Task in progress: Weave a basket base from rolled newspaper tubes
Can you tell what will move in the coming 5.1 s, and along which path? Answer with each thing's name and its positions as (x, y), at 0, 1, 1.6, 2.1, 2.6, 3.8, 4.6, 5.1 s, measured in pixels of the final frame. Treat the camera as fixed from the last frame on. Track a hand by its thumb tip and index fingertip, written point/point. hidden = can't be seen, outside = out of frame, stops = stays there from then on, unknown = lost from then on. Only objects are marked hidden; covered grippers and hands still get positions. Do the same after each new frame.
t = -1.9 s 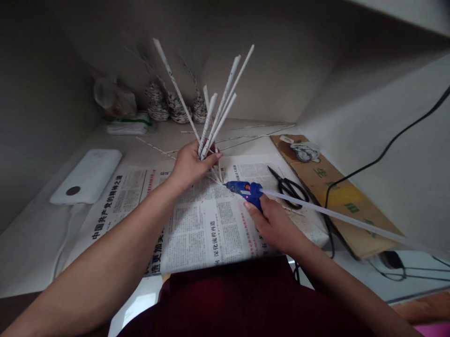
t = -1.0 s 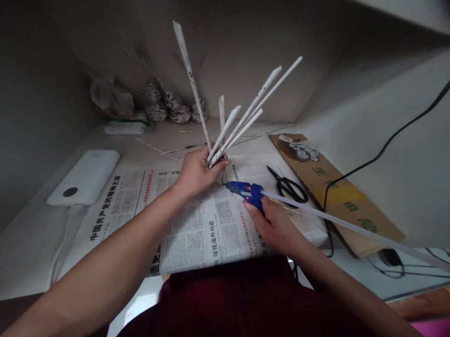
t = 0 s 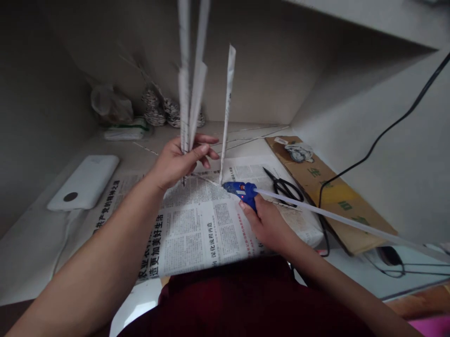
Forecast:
bunch of rolled newspaper tubes: (188, 126) (220, 173) (217, 170) (200, 151) (201, 152) (200, 141) (202, 142) (206, 144)
left hand: (213, 152)/(218, 148) (221, 200)/(219, 182) (225, 190)/(220, 177) (210, 148)/(210, 156) (215, 153)/(210, 155) (216, 156)/(212, 152) (217, 157)/(214, 153) (219, 160)/(217, 154)

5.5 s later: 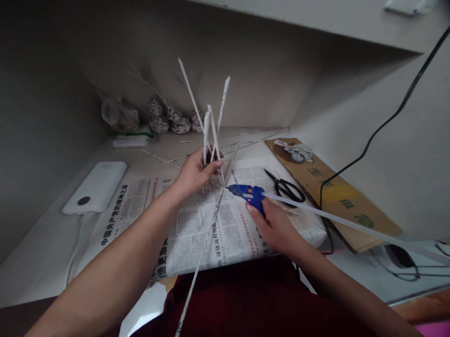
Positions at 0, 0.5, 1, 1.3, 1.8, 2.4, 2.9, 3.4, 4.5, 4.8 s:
blue hot glue gun: (250, 195) (250, 195) (249, 195) (250, 196) (250, 196) (251, 197) (241, 201) (243, 195) (249, 193) (249, 195)
bunch of rolled newspaper tubes: (212, 148) (214, 148) (215, 148) (208, 142) (200, 140) (208, 145) (209, 151) (215, 151) (213, 174) (212, 174)
left hand: (223, 163)/(220, 158) (223, 163)/(222, 159) (224, 163)/(222, 160) (221, 155)/(215, 152) (210, 157)/(213, 148) (224, 161)/(221, 151) (225, 160)/(222, 155) (222, 169)/(226, 159) (212, 185)/(211, 183) (211, 185)/(208, 183)
right hand: (250, 207)/(251, 207) (250, 207)/(249, 204) (249, 208)/(248, 204) (250, 208)/(249, 206) (250, 209)/(249, 206) (251, 211)/(250, 209) (244, 213)/(243, 202) (245, 207)/(242, 201) (248, 206)/(247, 198) (250, 208)/(248, 200)

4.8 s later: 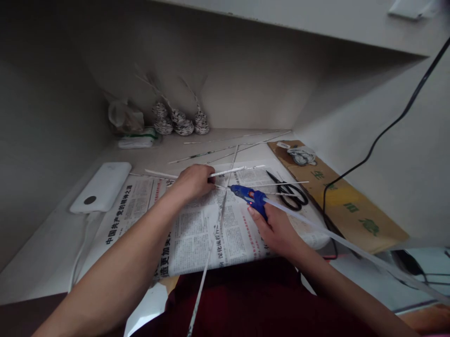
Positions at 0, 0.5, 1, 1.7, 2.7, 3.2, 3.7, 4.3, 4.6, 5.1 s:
bunch of rolled newspaper tubes: (215, 175) (217, 179) (220, 182) (219, 184) (201, 146) (213, 154) (211, 145) (220, 150) (225, 152) (224, 152)
left hand: (213, 186)/(211, 184) (212, 190)/(212, 188) (213, 190)/(212, 187) (215, 198)/(210, 194) (218, 154)/(215, 169) (221, 178)/(218, 174) (224, 165)/(224, 161) (229, 173)/(232, 163) stops
right hand: (253, 210)/(250, 202) (251, 209)/(248, 199) (249, 210)/(247, 201) (248, 208)/(247, 200) (249, 208)/(247, 204) (249, 209)/(247, 205) (253, 207)/(254, 208) (256, 204)/(254, 202) (257, 207)/(256, 207) (260, 205)/(259, 209)

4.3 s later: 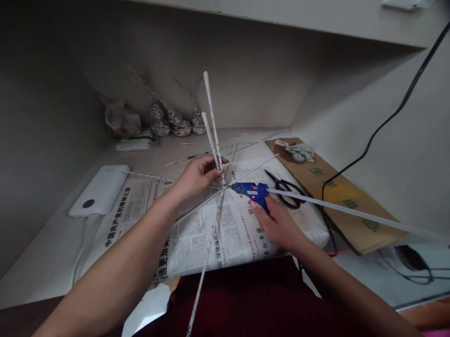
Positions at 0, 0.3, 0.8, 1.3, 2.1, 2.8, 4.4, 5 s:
blue hot glue gun: (253, 192) (254, 194) (256, 193) (254, 190) (247, 190) (248, 187) (364, 188) (346, 188)
bunch of rolled newspaper tubes: (215, 150) (220, 152) (220, 152) (213, 156) (210, 155) (210, 158) (216, 178) (217, 178)
left hand: (225, 173)/(228, 163) (225, 173)/(228, 165) (223, 172)/(229, 164) (223, 170)/(226, 159) (218, 166)/(219, 153) (220, 168)/(219, 157) (220, 173)/(215, 164) (220, 174)/(216, 167)
right hand: (253, 203)/(252, 201) (254, 206)/(253, 206) (257, 204)/(256, 208) (254, 201)/(259, 209) (247, 200)/(250, 204) (249, 198)/(253, 204) (362, 199)/(358, 190) (363, 198)/(347, 184)

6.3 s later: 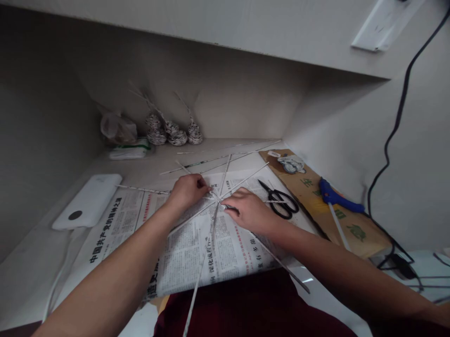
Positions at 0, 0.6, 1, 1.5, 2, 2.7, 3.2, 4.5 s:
right hand: (226, 211)/(223, 209) (224, 205)/(220, 206) (261, 192)/(261, 194) (242, 202)/(246, 202) (217, 197)/(221, 197) (219, 198)/(220, 197) (220, 190)/(224, 191) (226, 182)/(231, 190)

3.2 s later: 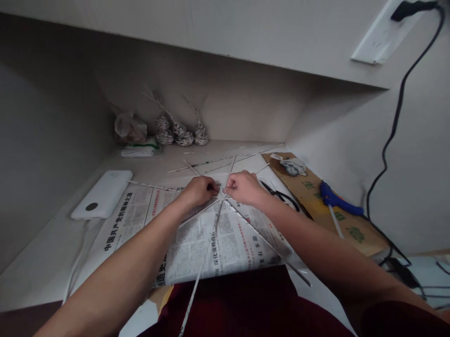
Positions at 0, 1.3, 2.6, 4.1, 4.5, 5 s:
bunch of rolled newspaper tubes: (222, 195) (223, 196) (223, 181) (218, 167) (222, 171) (222, 174)
left hand: (215, 192)/(218, 192) (212, 189)/(216, 191) (215, 176)/(218, 177) (217, 172)/(214, 168) (223, 176)/(220, 174) (224, 173)/(220, 176)
right hand: (225, 189)/(228, 190) (231, 181)/(235, 189) (223, 173)/(225, 177) (231, 163)/(229, 177) (225, 170)/(227, 173) (223, 175)/(225, 176)

